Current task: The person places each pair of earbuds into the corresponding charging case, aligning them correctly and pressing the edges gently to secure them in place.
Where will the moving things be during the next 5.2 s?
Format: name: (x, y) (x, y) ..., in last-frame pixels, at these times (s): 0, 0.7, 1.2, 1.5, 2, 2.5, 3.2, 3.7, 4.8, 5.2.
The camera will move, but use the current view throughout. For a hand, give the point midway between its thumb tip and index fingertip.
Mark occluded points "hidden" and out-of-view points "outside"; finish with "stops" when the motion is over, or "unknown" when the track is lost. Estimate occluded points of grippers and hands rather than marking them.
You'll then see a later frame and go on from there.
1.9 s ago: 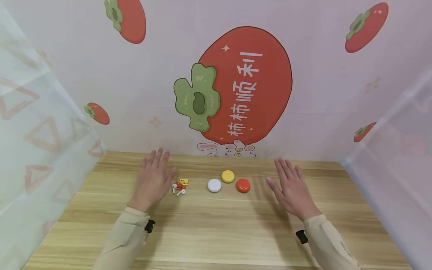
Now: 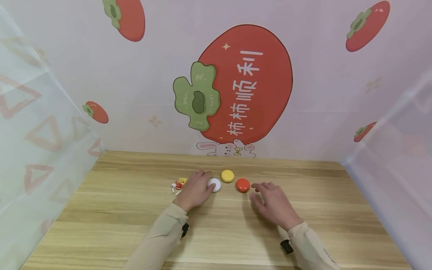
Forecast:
white round charging case: (215, 185) (216, 186) (215, 187) (217, 188) (226, 185) (232, 187) (234, 185) (234, 184) (232, 175) (232, 174)
left hand: (213, 180) (215, 184) (215, 187) (216, 187) (222, 186) (228, 188) (229, 188) (229, 187) (228, 177) (228, 176)
right hand: (251, 193) (250, 196) (250, 196) (248, 197) (243, 198) (238, 194) (236, 191) (237, 188) (236, 179) (235, 178)

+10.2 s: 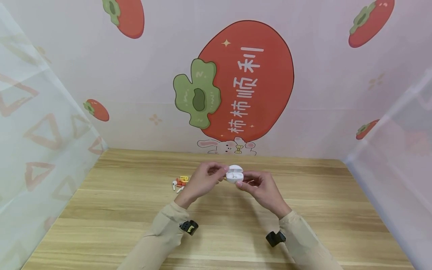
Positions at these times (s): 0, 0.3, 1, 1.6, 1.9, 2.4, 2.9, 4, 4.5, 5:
white earbud: (174, 184) (174, 184) (174, 184) (174, 184) (174, 184) (174, 187) (176, 183) (185, 172) (195, 169) (203, 169)
left hand: (228, 170) (214, 170) (183, 170) (175, 175) (174, 179) (176, 182) (174, 183) (184, 174) (194, 169) (201, 169)

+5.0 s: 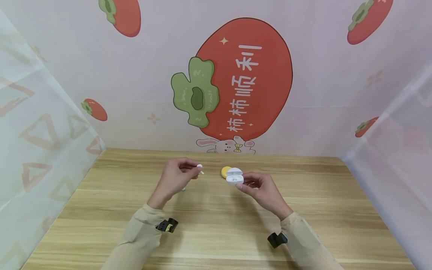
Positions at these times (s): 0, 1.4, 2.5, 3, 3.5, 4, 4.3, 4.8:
white earbud: (200, 168) (220, 173) (228, 175) (230, 174) (231, 175) (232, 176) hidden hidden
left hand: (200, 168) (220, 174) (229, 177) (231, 177) stops

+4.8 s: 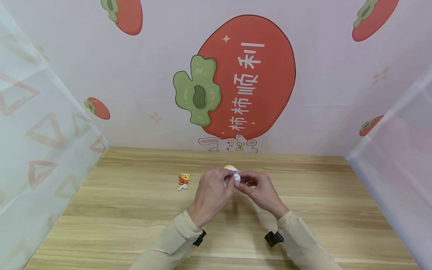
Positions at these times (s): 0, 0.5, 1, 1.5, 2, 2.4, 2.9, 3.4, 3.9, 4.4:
white earbud: (183, 187) hidden hidden hidden hidden hidden hidden hidden hidden (207, 174)
left hand: (235, 177) (217, 173) (199, 176) (189, 181) (186, 187) (186, 188) (184, 188) (191, 180) (200, 173) (208, 174)

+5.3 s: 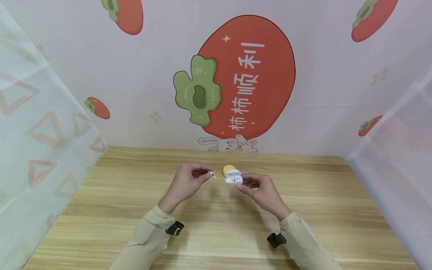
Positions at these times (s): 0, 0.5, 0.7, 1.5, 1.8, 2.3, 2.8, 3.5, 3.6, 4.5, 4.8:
white earbud: (213, 175) (214, 175) (216, 176) (225, 177) (227, 177) (228, 177) (228, 179) hidden hidden hidden hidden
left hand: (212, 175) (215, 176) (217, 177) (226, 178) (227, 178) (227, 178) (228, 180) (228, 179) stops

